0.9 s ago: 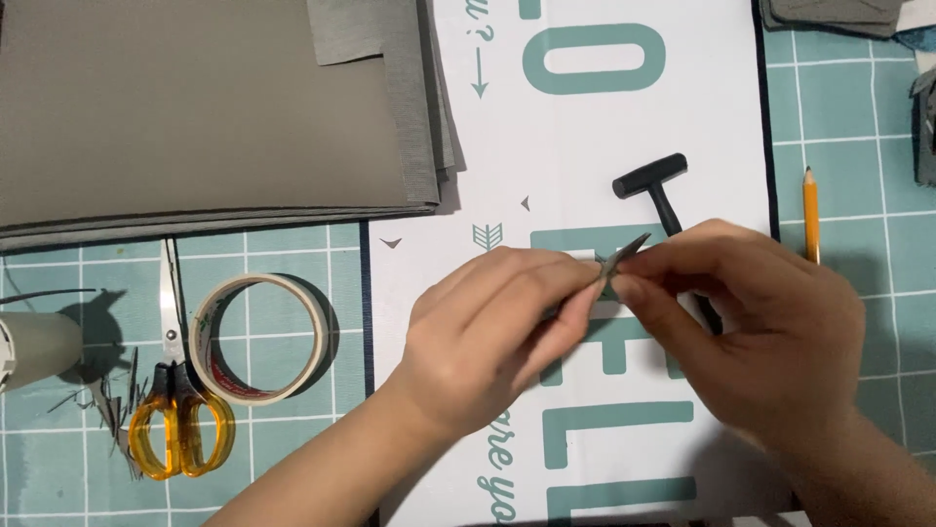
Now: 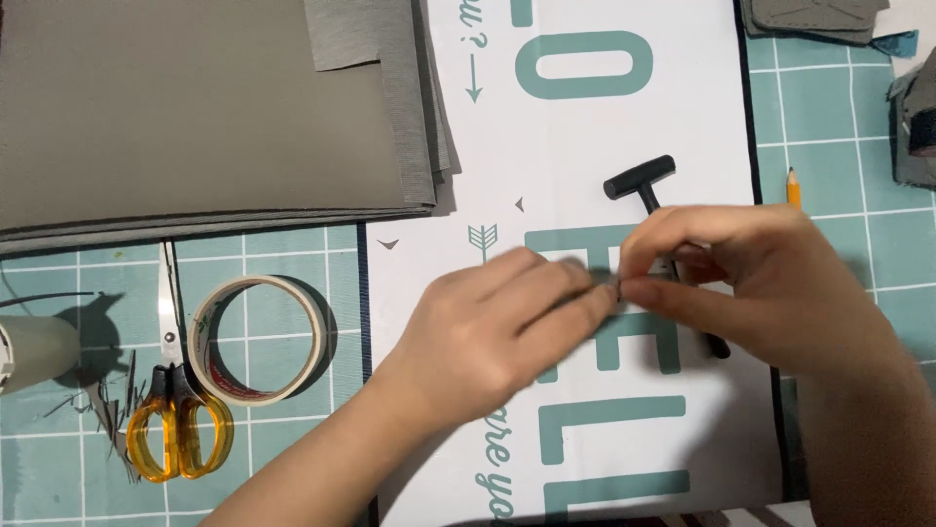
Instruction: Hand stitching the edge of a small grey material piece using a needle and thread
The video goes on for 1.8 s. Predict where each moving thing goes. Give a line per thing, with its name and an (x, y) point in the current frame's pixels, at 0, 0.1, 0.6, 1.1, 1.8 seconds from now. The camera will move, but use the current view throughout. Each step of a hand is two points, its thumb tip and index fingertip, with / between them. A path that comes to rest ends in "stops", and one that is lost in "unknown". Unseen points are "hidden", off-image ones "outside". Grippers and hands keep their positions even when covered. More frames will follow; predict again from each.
small grey material piece with scalloped edge: (603, 283) (604, 284) (625, 315) (645, 345) (614, 352)
needle and thread: hidden (620, 306) (628, 307) (661, 257) (649, 250)
left hand: (586, 283)/(605, 283) (590, 288)/(606, 291) (609, 314)/(608, 309) (631, 342)/(639, 347) (614, 313)/(616, 305)
right hand: (627, 286)/(632, 292) (625, 289)/(625, 296) (625, 275)/(615, 281) (658, 230)/(678, 238) (690, 192)/(687, 197)

